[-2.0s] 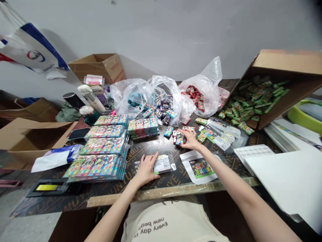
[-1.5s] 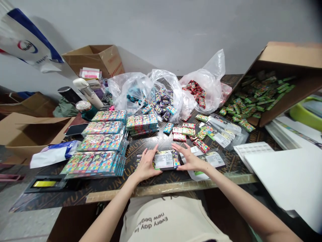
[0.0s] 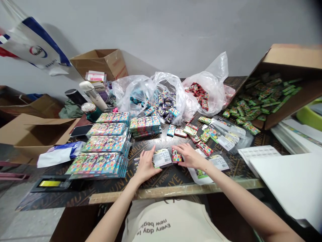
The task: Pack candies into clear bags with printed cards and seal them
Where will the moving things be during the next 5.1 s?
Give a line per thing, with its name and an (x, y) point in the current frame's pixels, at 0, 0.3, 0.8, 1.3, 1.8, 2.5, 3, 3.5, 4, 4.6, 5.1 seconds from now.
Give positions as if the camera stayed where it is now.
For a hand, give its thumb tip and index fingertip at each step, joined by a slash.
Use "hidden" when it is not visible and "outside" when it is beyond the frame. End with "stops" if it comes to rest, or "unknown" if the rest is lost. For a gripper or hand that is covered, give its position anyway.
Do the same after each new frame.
clear candy bag with printed card: (161, 158) (163, 159) (161, 162) (154, 164) (160, 162) (165, 165) (167, 167) (169, 168) (171, 168) stops
small green candy box: (190, 131) (190, 131) (191, 129) (174, 163) (177, 152) hidden hidden hidden hidden hidden hidden
left hand: (160, 169)/(156, 146) (162, 169)/(158, 145) (160, 172)/(160, 151) (173, 161)/(173, 161) (163, 172)/(160, 150) (161, 153)/(159, 147) (158, 150)/(159, 147) (162, 150)/(163, 147) (167, 150)/(166, 151) (165, 153)/(174, 151) (166, 153)/(174, 151)
right hand: (180, 162)/(172, 146) (177, 166)/(175, 145) (192, 135)/(190, 128) (176, 155)/(171, 146) (178, 160)/(175, 145) (171, 141)/(176, 132) (174, 145)/(173, 141) (175, 146)/(173, 145) (175, 149)/(173, 149) (199, 148)/(197, 147) (198, 150)/(196, 150)

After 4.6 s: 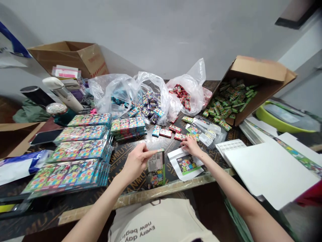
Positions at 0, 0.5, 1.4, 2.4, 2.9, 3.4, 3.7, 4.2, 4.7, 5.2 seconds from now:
left hand: (148, 154)/(158, 152) (150, 154)/(158, 152) (149, 155)/(157, 151) (149, 155)/(157, 151) (149, 155)/(157, 151) (149, 156)/(157, 151) (149, 156)/(157, 151) (149, 156)/(156, 152) (149, 159)/(152, 159) (154, 157)/(153, 158)
right hand: (182, 146)/(180, 145) (182, 149)/(180, 148) (182, 147)/(181, 149) (182, 148)/(182, 150) (183, 147)/(183, 148) (184, 150)/(180, 149) (185, 153)/(180, 150) (185, 148)/(183, 150) (153, 153)/(158, 153) (151, 153)/(153, 148)

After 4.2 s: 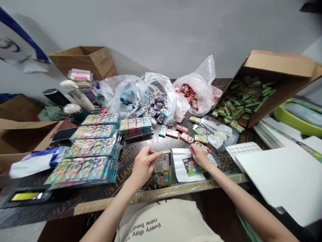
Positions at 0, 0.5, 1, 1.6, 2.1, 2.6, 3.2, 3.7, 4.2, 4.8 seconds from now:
clear candy bag with printed card: (163, 169) (158, 175) (158, 174) (146, 158) (148, 167) (150, 173) (150, 173) (150, 169) (159, 178) (157, 181)
white sticker backing sheet: (188, 165) (188, 165) (188, 165) (188, 165) (182, 159) (171, 150) (178, 171) outside hidden hidden
left hand: (155, 157)/(163, 153) (156, 159)/(158, 160) (160, 158)/(159, 158) (148, 178)/(159, 159) (159, 159)/(159, 152) (169, 153)/(166, 136) (168, 146)/(172, 148) (155, 153)/(152, 146) (157, 157)/(156, 153) (159, 163)/(162, 164)
right hand: (192, 149)/(190, 151) (160, 154)/(164, 154) (158, 153)/(159, 149) (193, 151)/(191, 150) (193, 144)/(192, 147) (185, 142)/(185, 144) (192, 143)/(194, 127) outside (216, 163)/(228, 149) (170, 152)/(169, 142)

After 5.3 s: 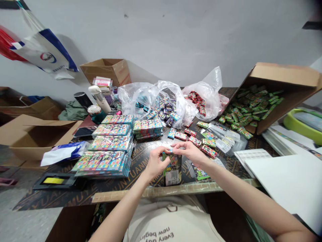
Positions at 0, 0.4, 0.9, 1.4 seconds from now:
clear candy bag with printed card: (173, 168) (173, 168) (159, 126) (151, 122)
white folding display box: (288, 187) (288, 187) (298, 186) (290, 184)
left hand: (169, 157)/(171, 155) (173, 155)/(171, 155) (159, 135)/(162, 126) (161, 131)/(160, 122)
right hand: (173, 151)/(175, 154) (172, 151)/(173, 149) (240, 151)/(249, 146) (257, 180)/(271, 174)

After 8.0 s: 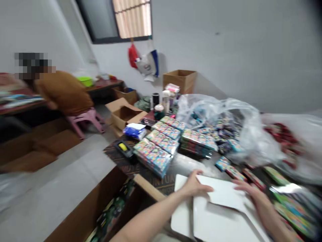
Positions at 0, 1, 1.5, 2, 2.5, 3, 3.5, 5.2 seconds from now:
white folding display box: (219, 212) (231, 224) (233, 226) (235, 224) outside (239, 201) (266, 227) (255, 205)
left hand: (210, 188)/(203, 172) (213, 202)/(207, 189) (215, 198)/(209, 186) (215, 193)/(211, 183) outside/(240, 197) outside (241, 178)/(236, 169) (155, 136)/(149, 140)

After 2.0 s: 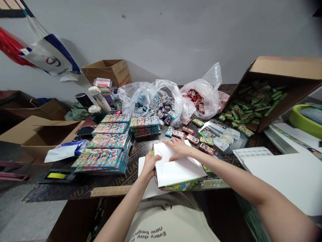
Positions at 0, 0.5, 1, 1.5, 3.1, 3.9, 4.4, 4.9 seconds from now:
white folding display box: (177, 166) (183, 167) (177, 151) (188, 155) (186, 147) stops
stack of sealed candy packs: (100, 161) (100, 161) (100, 161) (100, 161) (101, 163) (120, 166) (137, 162) (146, 163)
left hand: (162, 157)/(160, 151) (176, 168)/(169, 149) (184, 178)/(194, 167) (171, 136)/(169, 132) (91, 143)/(87, 150) (112, 158)/(115, 165) (126, 171)/(121, 151) (138, 183)/(131, 153)
right hand: (168, 161)/(163, 140) (189, 137)/(184, 127) (206, 155)/(202, 145) unknown

